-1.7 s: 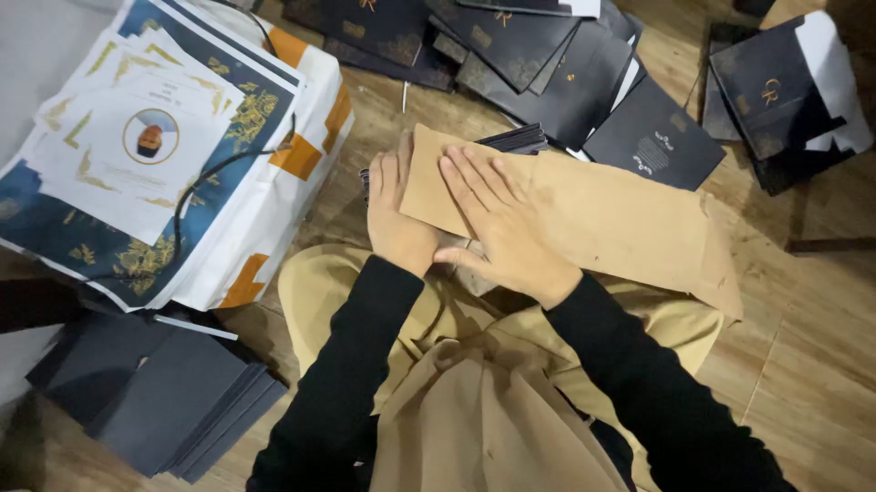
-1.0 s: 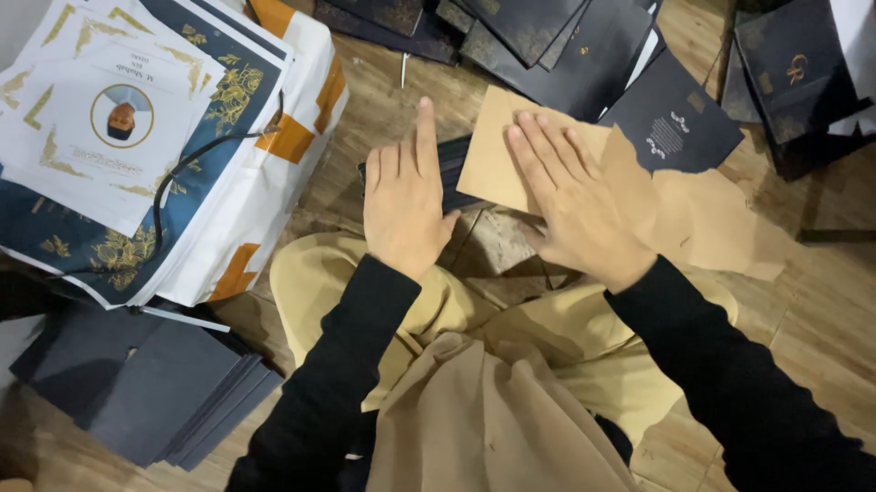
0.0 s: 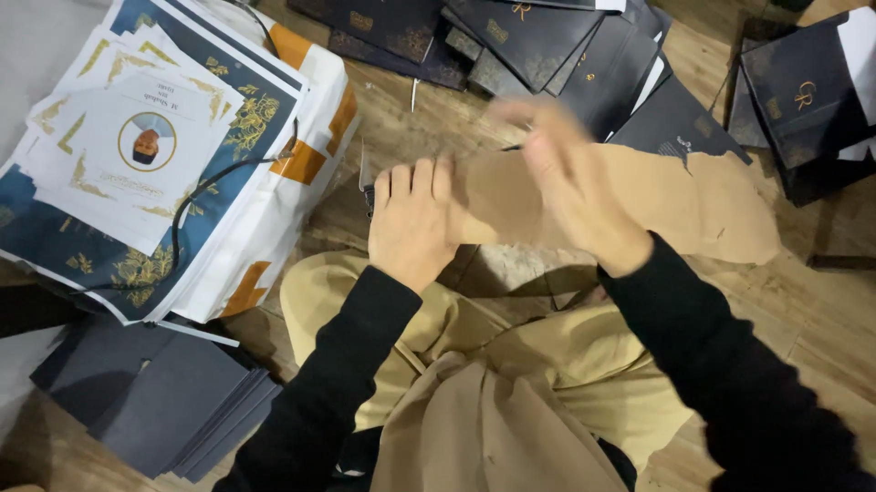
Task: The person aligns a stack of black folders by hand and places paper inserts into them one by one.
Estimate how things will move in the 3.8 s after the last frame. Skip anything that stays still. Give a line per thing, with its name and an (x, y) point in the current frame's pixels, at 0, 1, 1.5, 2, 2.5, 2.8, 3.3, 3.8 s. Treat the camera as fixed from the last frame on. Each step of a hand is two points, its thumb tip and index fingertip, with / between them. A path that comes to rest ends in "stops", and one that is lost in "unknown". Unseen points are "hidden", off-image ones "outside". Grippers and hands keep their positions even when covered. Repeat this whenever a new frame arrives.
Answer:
stack of black folders: (458, 184) (463, 189) (458, 192) (464, 195) (472, 203) (476, 195) (473, 196) (474, 202)
torn brown cardboard strip: (602, 198) (598, 198) (596, 187) (597, 194) (628, 185) (769, 166) (674, 187) (613, 200)
left hand: (437, 225)/(443, 153) (440, 238)/(432, 156) (463, 236)/(429, 147) (444, 235)/(437, 155) (448, 246)/(445, 140) (451, 243)/(445, 148) (450, 244)/(442, 146) (460, 249)/(445, 153)
right hand: (534, 136)/(494, 117) (440, 126)/(467, 69) (432, 137)/(463, 72) (467, 131)/(493, 63) (592, 219)/(569, 180) (784, 206)/(777, 189) (678, 227)/(688, 195) (576, 241)/(680, 143)

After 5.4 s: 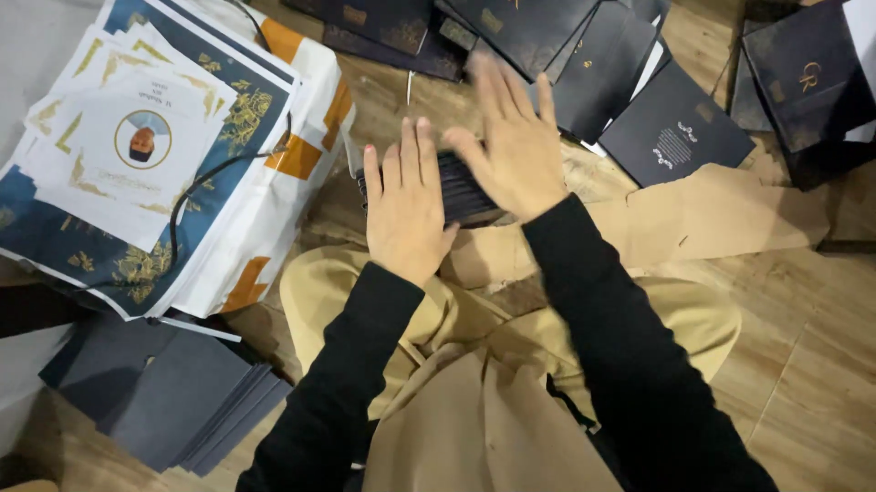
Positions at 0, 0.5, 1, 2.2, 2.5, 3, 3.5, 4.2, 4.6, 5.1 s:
stack of black folders: (461, 186) (464, 192) (459, 188) (471, 202) (461, 189) (452, 193) (467, 192) (448, 188) (457, 193) (457, 192)
left hand: (459, 232)/(423, 125) (457, 236)/(422, 132) (449, 232)/(421, 132) (446, 240)/(425, 150) (480, 239)/(427, 138) (486, 104)/(441, 49) (460, 112)/(400, 55) (499, 133)/(466, 31) (501, 122)/(449, 44) (438, 124)/(371, 58)

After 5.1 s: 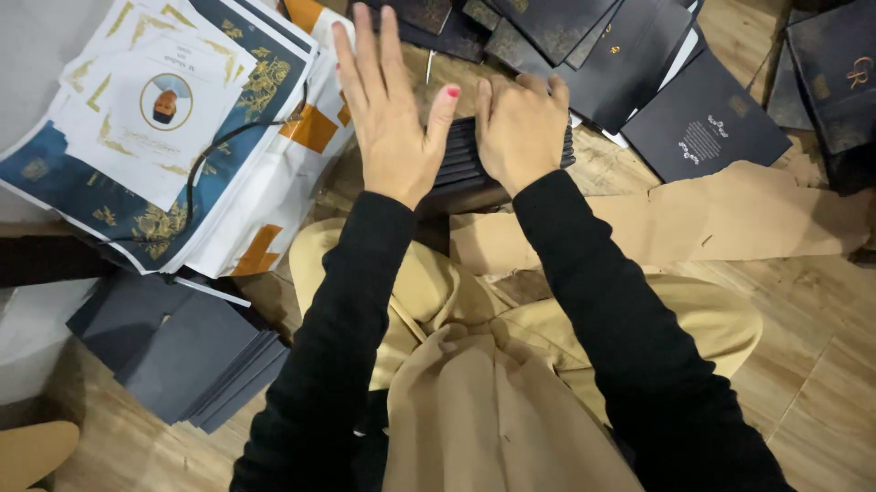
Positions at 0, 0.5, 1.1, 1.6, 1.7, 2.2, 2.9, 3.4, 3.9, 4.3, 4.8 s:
stack of black folders: (465, 161) (468, 161) (473, 153) (465, 151) (456, 156) (462, 160) (473, 157) (475, 159) (486, 162) (479, 154) (478, 147)
left hand: (448, 85)/(383, 13) (511, 73)/(461, 1) (420, 82)/(389, 34) (463, 203)/(424, 97) (464, 201)/(419, 96) (461, 205)/(410, 100) (459, 215)/(417, 103) (435, 198)/(423, 118) (444, 219)/(422, 119) (425, 182)/(422, 112) (423, 179)/(426, 105)
right hand: (484, 80)/(492, 103) (489, 102)/(501, 101) (521, 68)/(529, 96) (514, 69)/(519, 73) (481, 70)/(499, 47) (454, 78)/(471, 42) (603, 53)/(615, 38) (428, 219)/(442, 149) (528, 193)/(556, 129) (440, 218)/(430, 178) (452, 222)/(437, 188)

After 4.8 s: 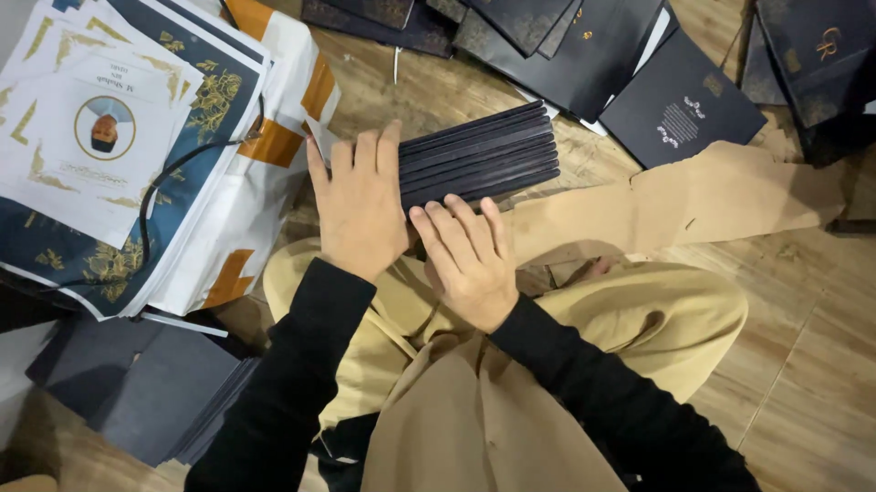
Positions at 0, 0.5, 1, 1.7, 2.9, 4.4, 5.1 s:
left hand: (397, 197)/(392, 121) (419, 223)/(387, 124) (420, 219)/(388, 126) (409, 216)/(385, 122) (418, 221)/(385, 126) (436, 185)/(399, 127) (437, 224)/(399, 136)
right hand: (431, 245)/(412, 210) (516, 209)/(501, 177) (530, 206)/(528, 172) (445, 230)/(431, 198) (533, 202)/(517, 171) (489, 206)/(468, 182) (503, 196)/(560, 113)

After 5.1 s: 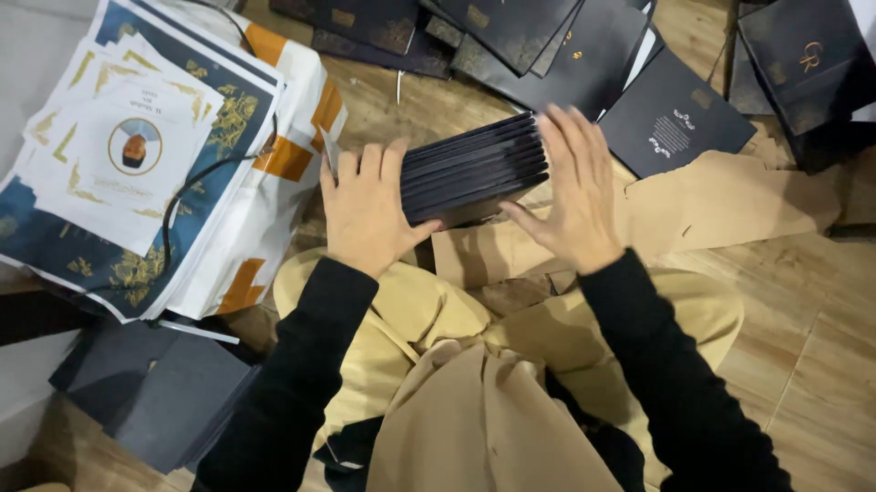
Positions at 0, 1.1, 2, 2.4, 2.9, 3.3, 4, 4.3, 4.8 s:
stack of black folders: (449, 171) (438, 277) (342, 372) (357, 359) (366, 362) (375, 362) (454, 183) (446, 181) (446, 154)
left hand: (438, 227)/(402, 144) (381, 316)/(334, 256) (245, 413)/(245, 357) (292, 385)/(300, 369) (268, 422)/(275, 396) (308, 386)/(287, 362) (378, 218)/(356, 138) (373, 180)/(350, 116) (472, 192)/(470, 89)
right hand: (499, 199)/(548, 120) (454, 320)/(463, 244) (382, 445)/(358, 429) (388, 467)/(375, 449) (397, 317)/(406, 274) (411, 306)/(417, 281) (542, 149)/(548, 121) (523, 168)/(536, 128) (497, 193)/(526, 115)

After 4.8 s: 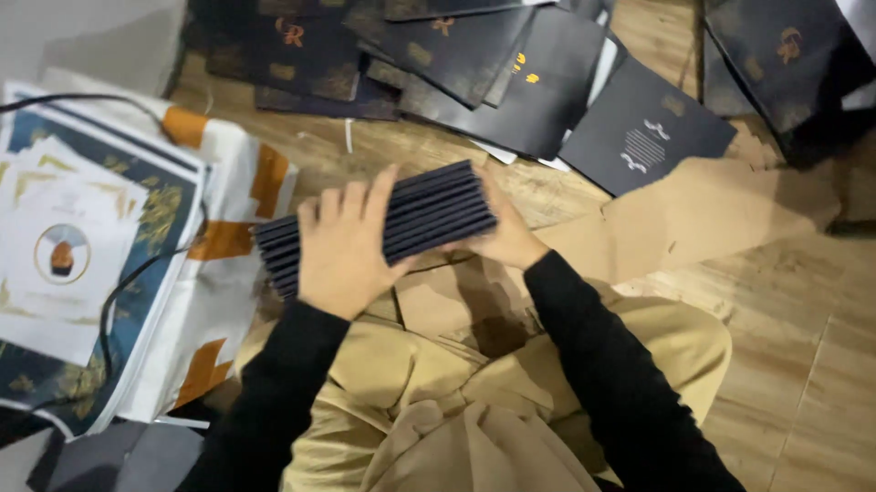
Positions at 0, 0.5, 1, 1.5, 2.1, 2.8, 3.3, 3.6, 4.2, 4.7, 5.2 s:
stack of black folders: (383, 225) (381, 241) (414, 238) (414, 234) (375, 233) (349, 217) (352, 226) (388, 233) (382, 212) stops
left hand: (413, 266)/(390, 168) (392, 286)/(358, 209) (372, 269)/(342, 222) (372, 256)/(347, 215) (388, 278)/(367, 176) (356, 260)/(330, 152) (310, 288)/(181, 229) (353, 280)/(296, 211) (389, 258)/(366, 173) (399, 254)/(366, 142) (395, 267)/(362, 140)
right hand: (449, 252)/(471, 166) (452, 254)/(463, 190) (453, 247)/(423, 183) (452, 247)/(414, 174) (472, 214)/(472, 179) (394, 308)/(372, 153) (349, 274)/(323, 192) (372, 278)/(357, 202) (439, 248)/(445, 197) (413, 292)/(409, 145) (432, 281)/(402, 154)

